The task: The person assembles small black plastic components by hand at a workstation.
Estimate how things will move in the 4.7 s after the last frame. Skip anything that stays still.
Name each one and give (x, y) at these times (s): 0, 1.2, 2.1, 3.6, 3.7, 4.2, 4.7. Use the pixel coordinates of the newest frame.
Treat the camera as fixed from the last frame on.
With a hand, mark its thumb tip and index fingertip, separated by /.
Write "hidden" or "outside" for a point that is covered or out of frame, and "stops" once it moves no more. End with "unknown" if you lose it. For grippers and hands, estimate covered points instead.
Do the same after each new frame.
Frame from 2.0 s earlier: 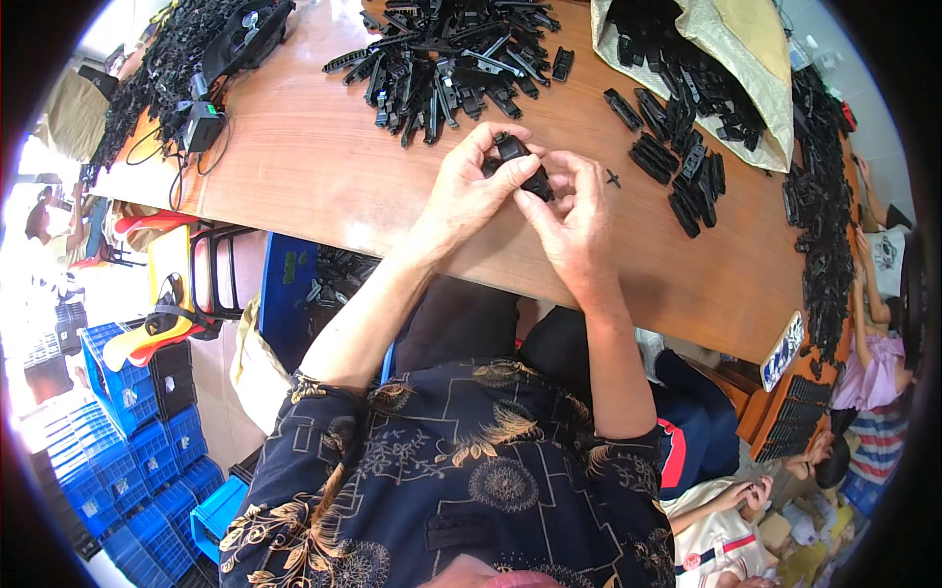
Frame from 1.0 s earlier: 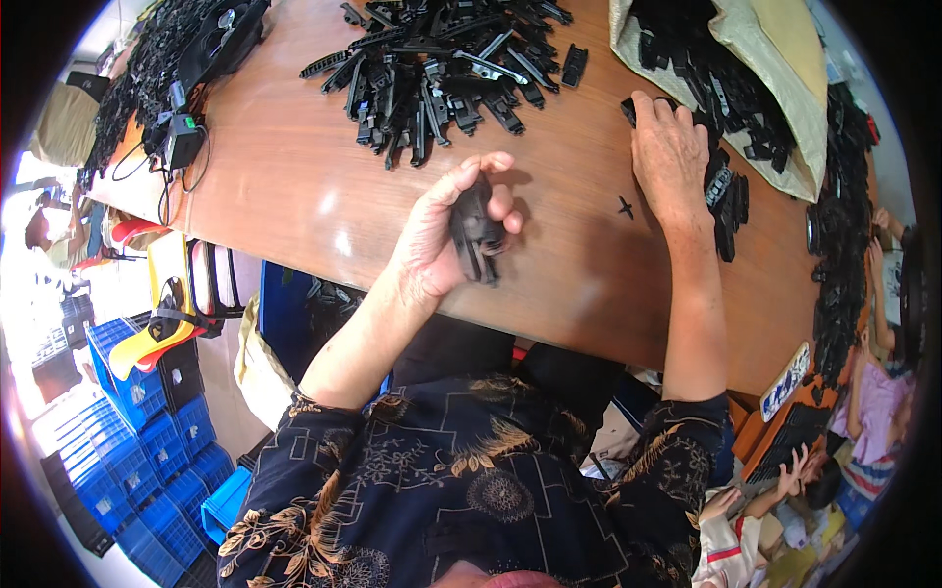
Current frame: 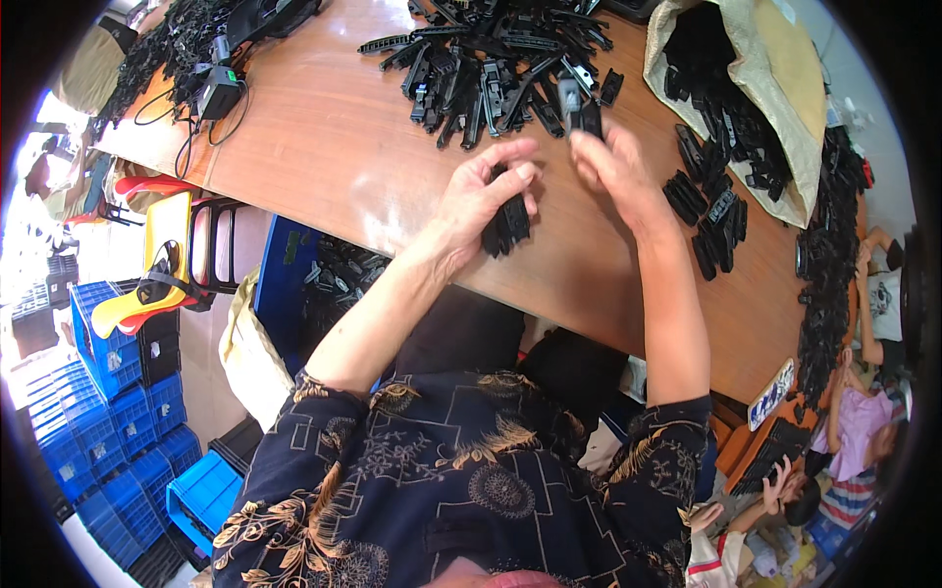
bunch of assembled black plastic clips: (506, 220) (508, 281) (469, 252) hidden hidden hidden hidden
black plastic cover: (590, 118) (547, 232) (461, 225) hidden hidden hidden hidden
black plastic lever: hidden hidden hidden hidden hidden (552, 161) (529, 176)
black plastic cover: (680, 204) (680, 204) (680, 204) (680, 204) (680, 204) (665, 183) (549, 195)
left hand: (531, 169)/(535, 155) (536, 237)/(534, 228) (493, 224)/(493, 203) (490, 144)/(506, 126) (496, 134)/(510, 119) (541, 133)/(551, 141) (527, 180)/(539, 176)
right hand: (577, 135)/(574, 140) (554, 239)/(554, 223) (500, 235)/(501, 218) (650, 247)/(658, 238) (677, 228)/(684, 221) (670, 198)/(672, 181) (559, 214)/(572, 198)

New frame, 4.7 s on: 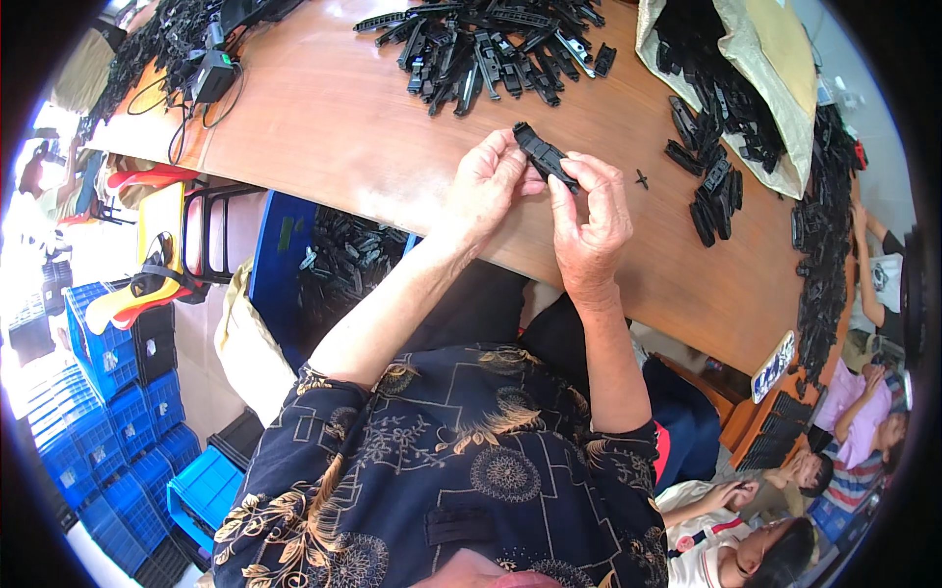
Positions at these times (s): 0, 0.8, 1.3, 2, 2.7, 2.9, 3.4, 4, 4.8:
black plastic lever: (527, 143) (527, 150) (559, 135) hidden hidden hidden hidden hidden hidden
black plastic cover: (548, 159) (544, 169) (573, 155) (537, 193) (500, 233) (502, 232) (528, 230) (527, 231) (376, 335)
black plastic cover: (603, 60) (603, 60) (603, 60) (596, 78) (589, 189) (570, 191) (566, 195) (557, 232) (385, 321)
black plastic lever with metal strip: (575, 54) (575, 54) (575, 54) (576, 113) (573, 187) (559, 182) hidden hidden hidden
left hand: (525, 146)/(537, 143) (542, 159)/(541, 149) (572, 148)/(572, 136) (551, 55)/(562, 48) (535, 209)/(537, 195) (539, 200)/(531, 181) (568, 208)/(563, 189) (558, 226)/(559, 209) (375, 327)/(386, 301)
right hand: (558, 178)/(571, 161) (547, 202)/(574, 171) (560, 190)/(561, 187) (619, 80)/(601, 60) (598, 197)/(586, 181) (564, 193)/(559, 183) (572, 215)/(567, 198) (612, 206)/(629, 190) (366, 268)/(369, 258)

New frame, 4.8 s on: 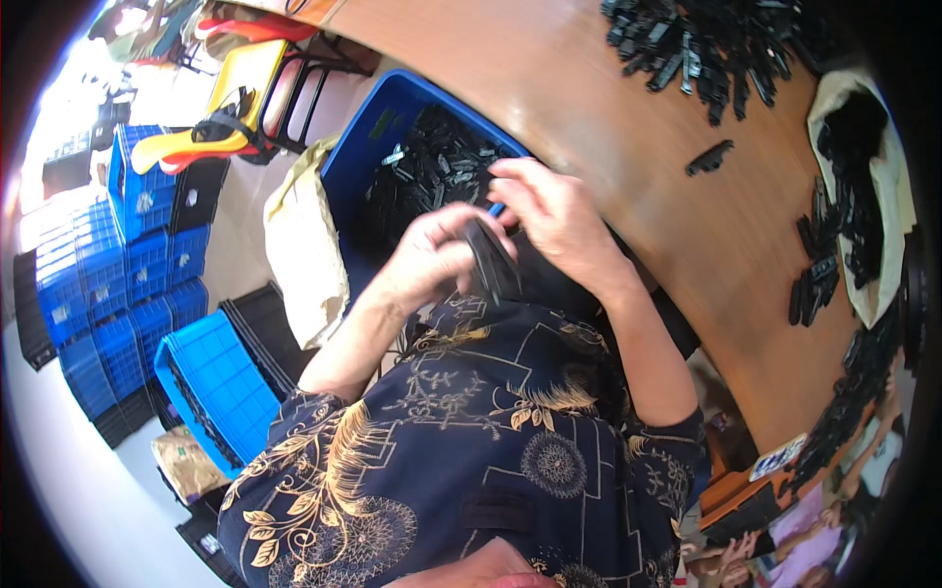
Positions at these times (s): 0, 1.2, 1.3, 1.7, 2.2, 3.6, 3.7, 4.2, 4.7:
black plastic lever: (709, 157) (709, 157) (709, 157) (715, 156) (713, 204) (699, 186) (699, 186) hidden hidden
black plastic cover: (807, 236) (807, 236) (804, 234) (794, 226) (734, 241) (697, 209) (694, 212) (659, 154) (656, 175)
left hand: (485, 259)/(498, 234) (401, 174)/(394, 151) (463, 151)/(462, 136) (697, 168)/(689, 148) (699, 182)/(699, 190) (698, 207)/(704, 186) (701, 211)/(707, 188) (680, 131)/(678, 142) (623, 38)/(658, 44)
right hand: (497, 192)/(499, 182) (740, 220)/(750, 205) (792, 241)/(802, 223) (802, 241)/(805, 208) (726, 250)/(746, 241) (683, 233)/(695, 210) (680, 236)/(679, 216) (688, 227)/(698, 210) (801, 212)/(813, 211)

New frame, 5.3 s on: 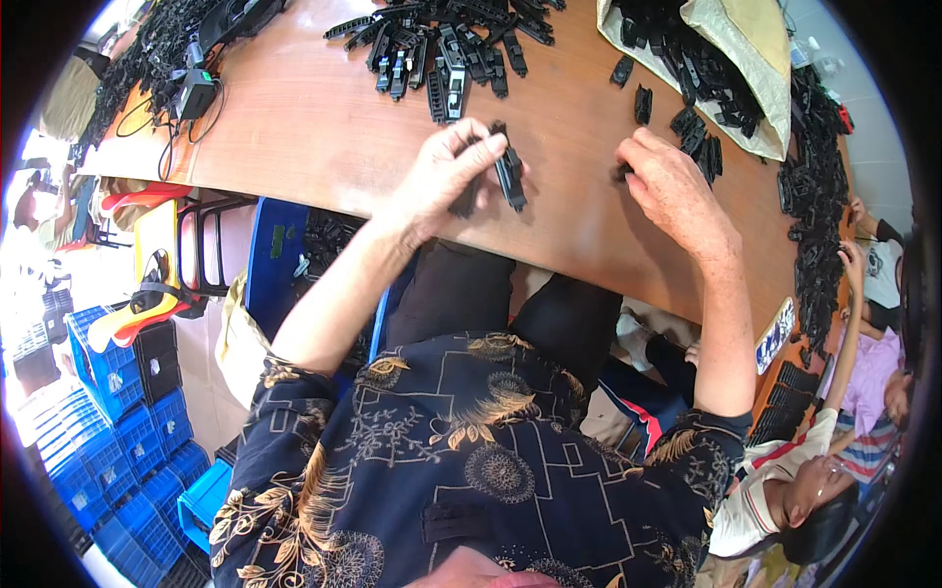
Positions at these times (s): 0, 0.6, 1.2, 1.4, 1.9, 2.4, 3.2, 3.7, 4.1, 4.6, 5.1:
black plastic cover: (465, 197) (481, 199) (473, 191) (450, 191) (387, 231) hidden hidden hidden hidden hidden hidden
black plastic cover: (623, 172) (587, 171) (511, 192) (487, 188) (410, 228) hidden hidden hidden hidden hidden hidden
black plastic cover: (643, 104) (643, 104) (643, 104) (643, 104) (643, 104) (648, 107) (511, 184) (511, 190) (492, 183) (483, 171) (468, 177)
black plastic lever: hidden hidden hidden hidden hidden hidden (472, 143) (489, 175) (477, 167) (466, 151) hidden
black plastic lever: (437, 97) (437, 97) (437, 97) (437, 97) (437, 97) (437, 97) (437, 97) (437, 97) (437, 97) (437, 97) (477, 95)
left hand: (498, 137)/(493, 149) (515, 184)/(506, 171) (509, 183)/(498, 166) (485, 186)/(481, 163) (402, 226)/(405, 202) (381, 147)/(392, 119) (478, 134)/(477, 133) (503, 153)/(502, 169) (498, 184)/(496, 158) (483, 163)/(487, 150) (495, 108)/(462, 93)
right hand: (632, 170)/(628, 161) (582, 192)/(591, 171) (507, 211)/(522, 187) (487, 219)/(503, 185) (445, 237)/(453, 206) (664, 119)/(644, 94) (528, 198)/(511, 163) (520, 206)/(524, 185) (504, 204)/(516, 185) (484, 199)/(494, 194) (607, 62)/(639, 71)

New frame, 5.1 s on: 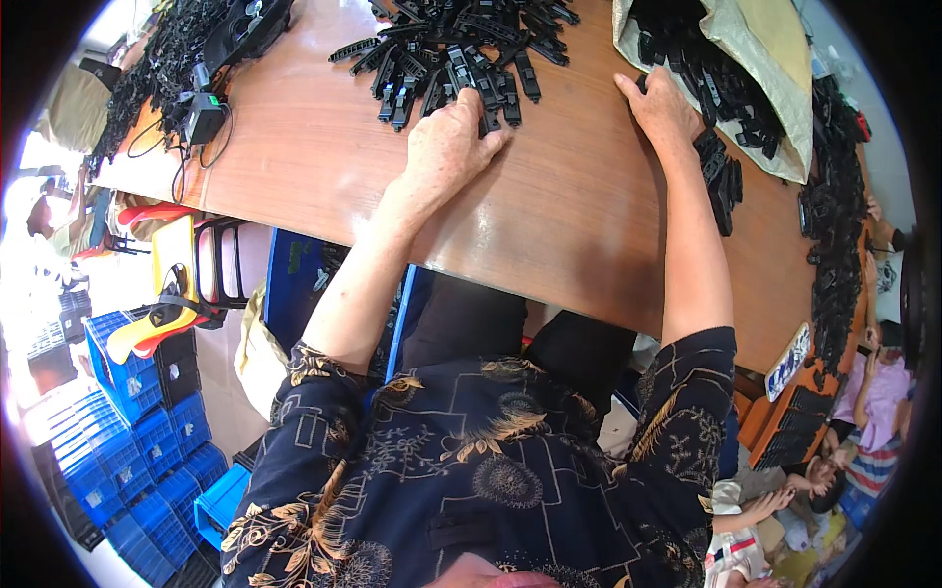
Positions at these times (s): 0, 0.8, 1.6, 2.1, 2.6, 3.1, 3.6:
black plastic cover: (475, 214) (454, 221) (461, 242) hidden hidden hidden hidden
black plastic cover: (643, 84) (514, 218) (491, 212) (408, 241) hidden hidden hidden
black plastic lever: (486, 121) (492, 210) (471, 193) (387, 224) hidden hidden hidden
pile of black plastic levers: (456, 51) (456, 51) (456, 51) (456, 51) (456, 51) (470, 58) (477, 77)
left hand: (505, 134)/(470, 118) (486, 203)/(493, 191) (489, 205)/(488, 179) (403, 243)/(409, 220) (316, 218)/(311, 191) (406, 2)/outside (448, 37)/(441, 20)
right hand: (620, 78)/(654, 86) (525, 231)/(520, 212) (489, 237)/(513, 196) (419, 268)/(430, 243) (562, 120)/(567, 128) (563, 120)/(570, 131) (558, 107)/(563, 117)

